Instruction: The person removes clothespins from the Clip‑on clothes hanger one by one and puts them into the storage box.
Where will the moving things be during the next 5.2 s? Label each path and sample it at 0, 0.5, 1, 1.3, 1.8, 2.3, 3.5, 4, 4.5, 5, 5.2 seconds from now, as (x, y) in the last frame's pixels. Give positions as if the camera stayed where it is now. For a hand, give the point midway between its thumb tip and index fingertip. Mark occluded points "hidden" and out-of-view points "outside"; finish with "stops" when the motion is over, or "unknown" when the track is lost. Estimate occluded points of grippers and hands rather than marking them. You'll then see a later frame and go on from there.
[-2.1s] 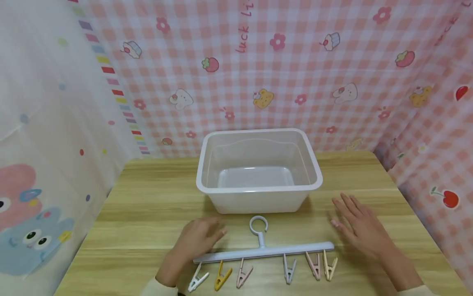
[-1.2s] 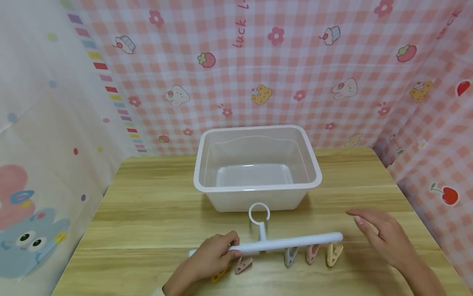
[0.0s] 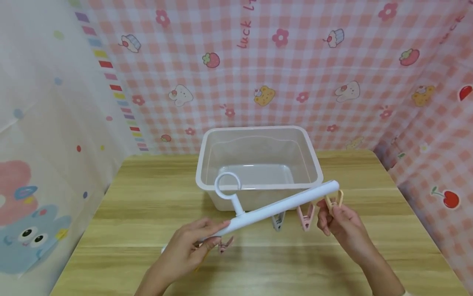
white clip-on clothes hanger: (243, 220) (237, 220) stops
pink clothespin: (306, 217) (297, 218) (291, 215) stops
gray-blue clothespin: (278, 220) (270, 221) (265, 220) stops
left hand: (224, 228) (217, 228) (213, 227) (212, 228) (212, 227) (210, 227) (209, 228) (209, 227) (214, 227) stops

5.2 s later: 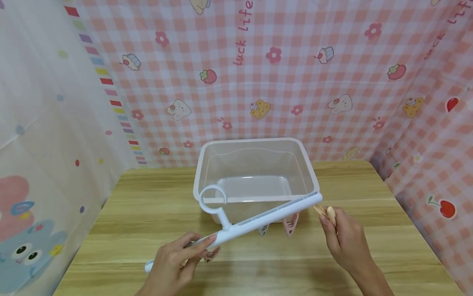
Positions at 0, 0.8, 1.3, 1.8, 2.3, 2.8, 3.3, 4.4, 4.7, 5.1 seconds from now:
white clip-on clothes hanger: (230, 232) (230, 233) (231, 235) (230, 234) (230, 233) (230, 234) (229, 235) (223, 231) (214, 230) (189, 229)
cream yellow clothespin: (327, 214) (330, 215) (330, 218) (329, 216) (332, 215) (332, 215) (329, 216) (331, 215) (337, 213) (343, 206)
pink clothespin: (290, 224) (293, 225) (296, 230) (295, 228) (294, 226) (293, 226) (292, 226) (285, 220) (273, 217) (248, 208)
gray-blue clothespin: (264, 229) (266, 230) (268, 234) (267, 232) (266, 231) (266, 231) (265, 231) (258, 227) (248, 224) (224, 220)
left hand: (211, 239) (211, 239) (212, 241) (212, 241) (212, 240) (211, 241) (211, 241) (205, 240) (195, 240) (174, 242)
right hand: (318, 214) (316, 214) (316, 220) (316, 220) (318, 215) (321, 214) (321, 213) (324, 210) (330, 211) (337, 205)

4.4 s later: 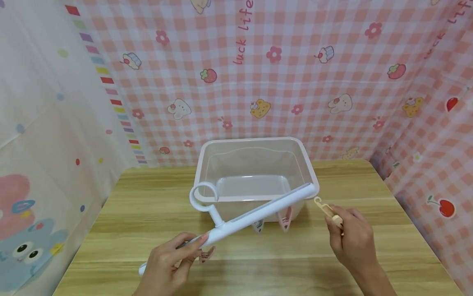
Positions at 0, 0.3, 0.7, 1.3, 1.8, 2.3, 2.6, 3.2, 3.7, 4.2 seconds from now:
white clip-on clothes hanger: (223, 229) (214, 229) (190, 228) (176, 231) (176, 232) (177, 232) (177, 232) (181, 230) (187, 226) (199, 224)
cream yellow clothespin: (330, 214) (336, 212) (342, 205) (322, 171) (302, 150) (294, 145) (293, 147) (270, 189) stops
pink clothespin: (285, 219) (273, 216) (248, 207) (234, 207) (233, 209) (233, 211) (233, 211) (236, 210) (244, 205) (258, 206)
gray-blue clothespin: (258, 225) (248, 223) (224, 219) (210, 220) (210, 221) (210, 222) (210, 222) (214, 222) (221, 216) (234, 216)
left hand: (205, 238) (196, 239) (175, 241) (162, 244) (161, 246) (162, 246) (162, 246) (166, 244) (172, 238) (182, 236)
right hand: (324, 209) (330, 210) (336, 204) (315, 175) (299, 156) (291, 149) (290, 152) (284, 142) (288, 149) (278, 175)

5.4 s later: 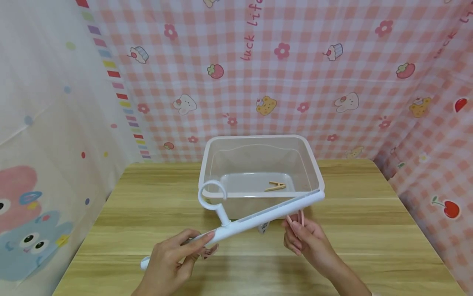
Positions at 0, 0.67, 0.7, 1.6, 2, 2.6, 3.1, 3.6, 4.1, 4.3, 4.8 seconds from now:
pink clothespin: (296, 221) (303, 224) (303, 224) (306, 224) (306, 226) (306, 226) (305, 224) (305, 224) (307, 224) (307, 224) (303, 223)
right hand: (284, 223) (291, 225) (291, 225) (296, 223) (293, 224) (293, 227) (292, 223) (298, 224) (294, 222) stops

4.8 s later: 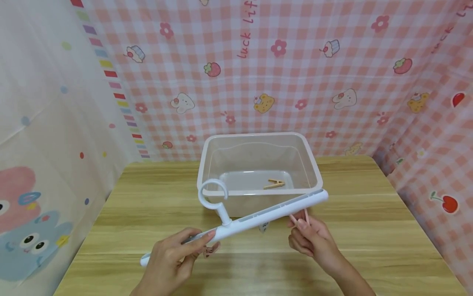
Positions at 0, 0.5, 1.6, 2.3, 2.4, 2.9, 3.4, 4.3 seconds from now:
white clip-on clothes hanger: (229, 228) (229, 227) (229, 226) (231, 225) (231, 226) (231, 226) (227, 224) (210, 222)
pink clothespin: (301, 220) (301, 219) (302, 218) (298, 219) (297, 219) (298, 219) (301, 219) (323, 211)
gray-blue clothespin: (263, 227) (264, 226) (264, 225) (265, 225) (265, 225) (267, 228) (263, 225) (246, 219)
left hand: (205, 235) (206, 235) (208, 235) (210, 235) (212, 234) (213, 234) (209, 233) (193, 233)
right hand: (289, 221) (289, 220) (291, 217) (292, 213) (292, 213) (293, 213) (296, 212) (316, 205)

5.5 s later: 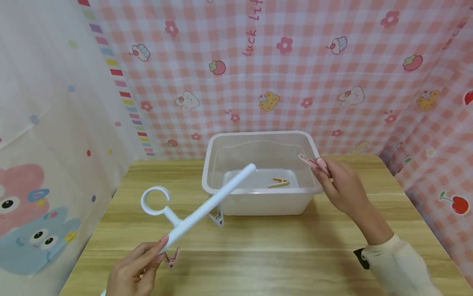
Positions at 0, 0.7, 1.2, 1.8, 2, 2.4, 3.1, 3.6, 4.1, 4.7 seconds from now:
white clip-on clothes hanger: (182, 228) (187, 227) (188, 226) (188, 226) (189, 225) (191, 225) (203, 223) (211, 221) (220, 225) (218, 224)
pink clothespin: (316, 164) (300, 137) (295, 137) (281, 186) hidden hidden hidden hidden hidden hidden
gray-blue clothespin: (217, 216) (223, 217) (223, 217) (223, 216) (223, 216) (226, 216) (239, 215) (248, 214) (260, 222) (260, 221)
left hand: (168, 241) (174, 240) (174, 240) (174, 240) (175, 239) (177, 238) (188, 235) (195, 233) (203, 235) (202, 235)
right hand: (311, 170) (297, 144) (293, 143) (287, 136) (288, 134) (290, 139) (271, 182) (259, 200) (249, 217) (249, 221)

